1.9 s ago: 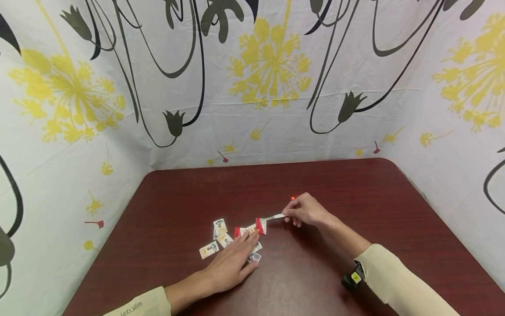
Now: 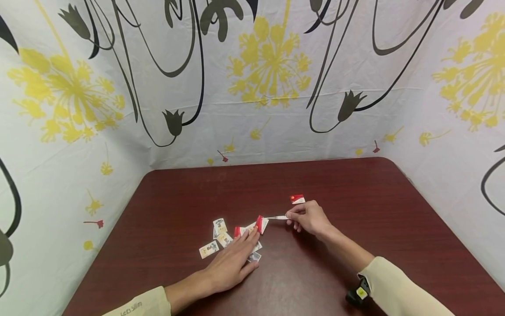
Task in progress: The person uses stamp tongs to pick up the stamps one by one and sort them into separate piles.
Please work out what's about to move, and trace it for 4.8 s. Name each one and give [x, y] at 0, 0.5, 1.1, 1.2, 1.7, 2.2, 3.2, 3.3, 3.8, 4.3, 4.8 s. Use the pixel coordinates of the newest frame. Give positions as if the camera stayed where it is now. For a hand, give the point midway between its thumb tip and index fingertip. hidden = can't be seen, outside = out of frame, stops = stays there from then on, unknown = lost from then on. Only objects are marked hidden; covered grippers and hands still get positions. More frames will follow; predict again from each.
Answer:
metal stamp tongs: [278, 218] [279, 222] [279, 222] [280, 222] [281, 220] [281, 218] [304, 205] [307, 204] [318, 201] [322, 202] [321, 204]
red and white stamp: [262, 224] [262, 227] [262, 227] [263, 228] [262, 228] [262, 225] [281, 207] [285, 204] [296, 200] [301, 200] [300, 201]
right hand: [291, 217] [291, 222] [292, 221] [292, 221] [293, 218] [295, 216] [317, 205] [320, 204] [331, 202] [336, 202] [335, 205]

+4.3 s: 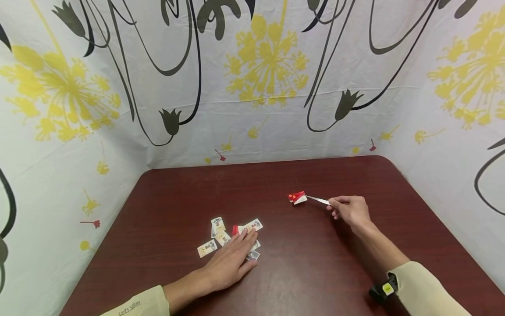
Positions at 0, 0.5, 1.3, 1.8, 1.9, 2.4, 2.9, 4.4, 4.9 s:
metal stamp tongs: [320, 200] [319, 203] [319, 204] [319, 205] [319, 205] [323, 201] [312, 200] [277, 221] [274, 223]
right hand: [333, 201] [332, 203] [332, 205] [333, 205] [334, 205] [337, 203] [327, 202] [291, 222] [288, 224]

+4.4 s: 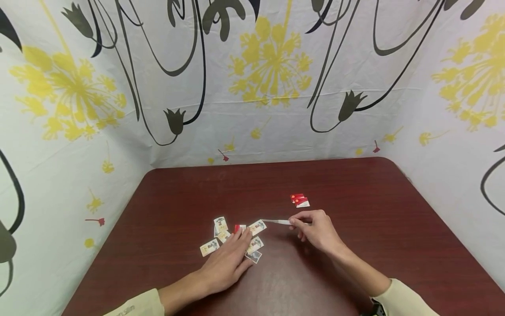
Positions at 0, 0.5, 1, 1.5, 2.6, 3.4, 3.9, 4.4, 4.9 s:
metal stamp tongs: [279, 221] [277, 223] [269, 229] [266, 229] [263, 230] stops
left hand: [257, 246] [248, 241] unknown
right hand: [294, 222] [290, 224] [283, 228] [280, 229] [277, 229] stops

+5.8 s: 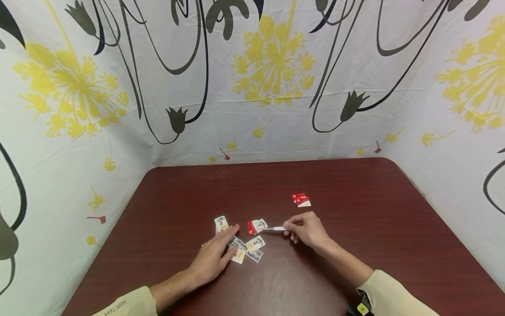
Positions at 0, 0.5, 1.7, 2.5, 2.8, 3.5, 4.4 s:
left hand: [242, 238] [249, 238] [254, 244] stops

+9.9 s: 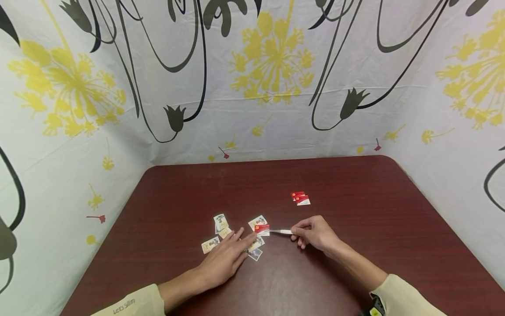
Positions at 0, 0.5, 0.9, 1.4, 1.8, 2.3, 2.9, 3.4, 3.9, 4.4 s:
metal stamp tongs: [282, 232] [284, 232] [285, 231] [289, 227] [295, 222] [311, 213] [322, 208] [328, 206] stops
red and white stamp: [262, 230] [262, 230] [263, 229] [266, 226] [273, 221] [289, 211] [301, 206] [306, 205] stops
right hand: [295, 233] [298, 232] [299, 232] [302, 228] [309, 223] [325, 213] [337, 209] [343, 207] [343, 205] [343, 202]

